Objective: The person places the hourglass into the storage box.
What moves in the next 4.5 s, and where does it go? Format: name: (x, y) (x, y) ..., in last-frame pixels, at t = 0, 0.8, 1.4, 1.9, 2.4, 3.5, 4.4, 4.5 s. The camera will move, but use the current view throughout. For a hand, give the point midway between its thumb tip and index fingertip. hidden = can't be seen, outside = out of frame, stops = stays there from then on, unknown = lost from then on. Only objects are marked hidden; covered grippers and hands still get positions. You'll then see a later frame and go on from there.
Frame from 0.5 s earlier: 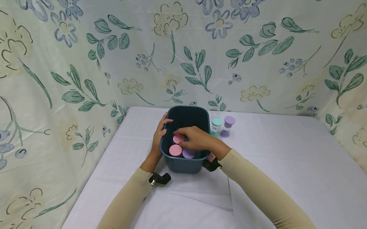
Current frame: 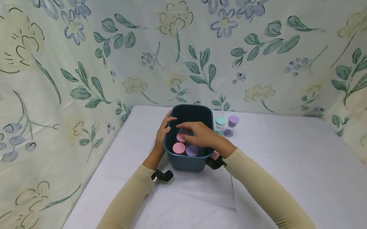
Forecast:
right hand: (182, 133) (190, 126) (199, 130) (207, 132) (215, 135) (225, 137) (221, 140) (221, 140)

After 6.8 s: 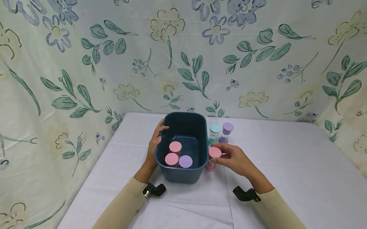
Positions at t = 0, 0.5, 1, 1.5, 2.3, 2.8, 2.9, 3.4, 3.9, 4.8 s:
pink hourglass: (213, 160) (213, 160) (212, 160) (213, 158) (216, 153) (218, 150) (219, 149) (221, 145) (223, 142) (226, 137)
right hand: (214, 154) (215, 154) (214, 153) (216, 151) (220, 147) (223, 143) (224, 142) (228, 138) (230, 135) (236, 132)

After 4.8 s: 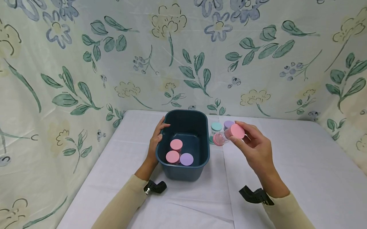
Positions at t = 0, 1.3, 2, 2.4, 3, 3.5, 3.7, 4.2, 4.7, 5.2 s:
pink hourglass: (228, 135) (221, 130) (212, 130) (207, 131) (201, 133) (198, 135) (195, 136) (193, 138) (192, 140) (191, 143)
right hand: (238, 131) (232, 126) (223, 126) (217, 126) (208, 127) (203, 129) (201, 130) (197, 131) (194, 133) (191, 136)

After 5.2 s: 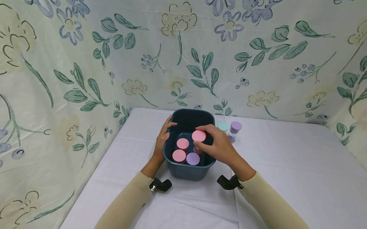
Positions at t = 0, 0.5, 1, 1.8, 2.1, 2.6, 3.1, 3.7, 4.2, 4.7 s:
right hand: (198, 136) (197, 139) (196, 141) (196, 144) (195, 145) (196, 145) (196, 146) (196, 147) (196, 146) (195, 142)

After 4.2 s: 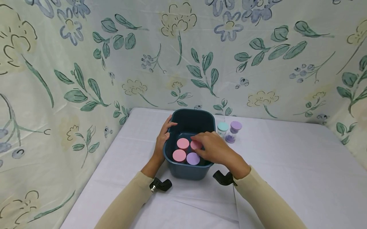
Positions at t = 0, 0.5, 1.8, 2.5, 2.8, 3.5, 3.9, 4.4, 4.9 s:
right hand: (196, 146) (196, 142) (198, 138) (200, 134) (205, 130) (226, 119) (233, 117) (241, 115) (245, 115)

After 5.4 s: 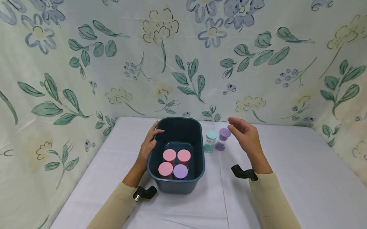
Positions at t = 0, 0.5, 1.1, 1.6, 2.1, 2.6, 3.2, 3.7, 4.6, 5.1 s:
right hand: (233, 123) (232, 124) (231, 125) (229, 127) stops

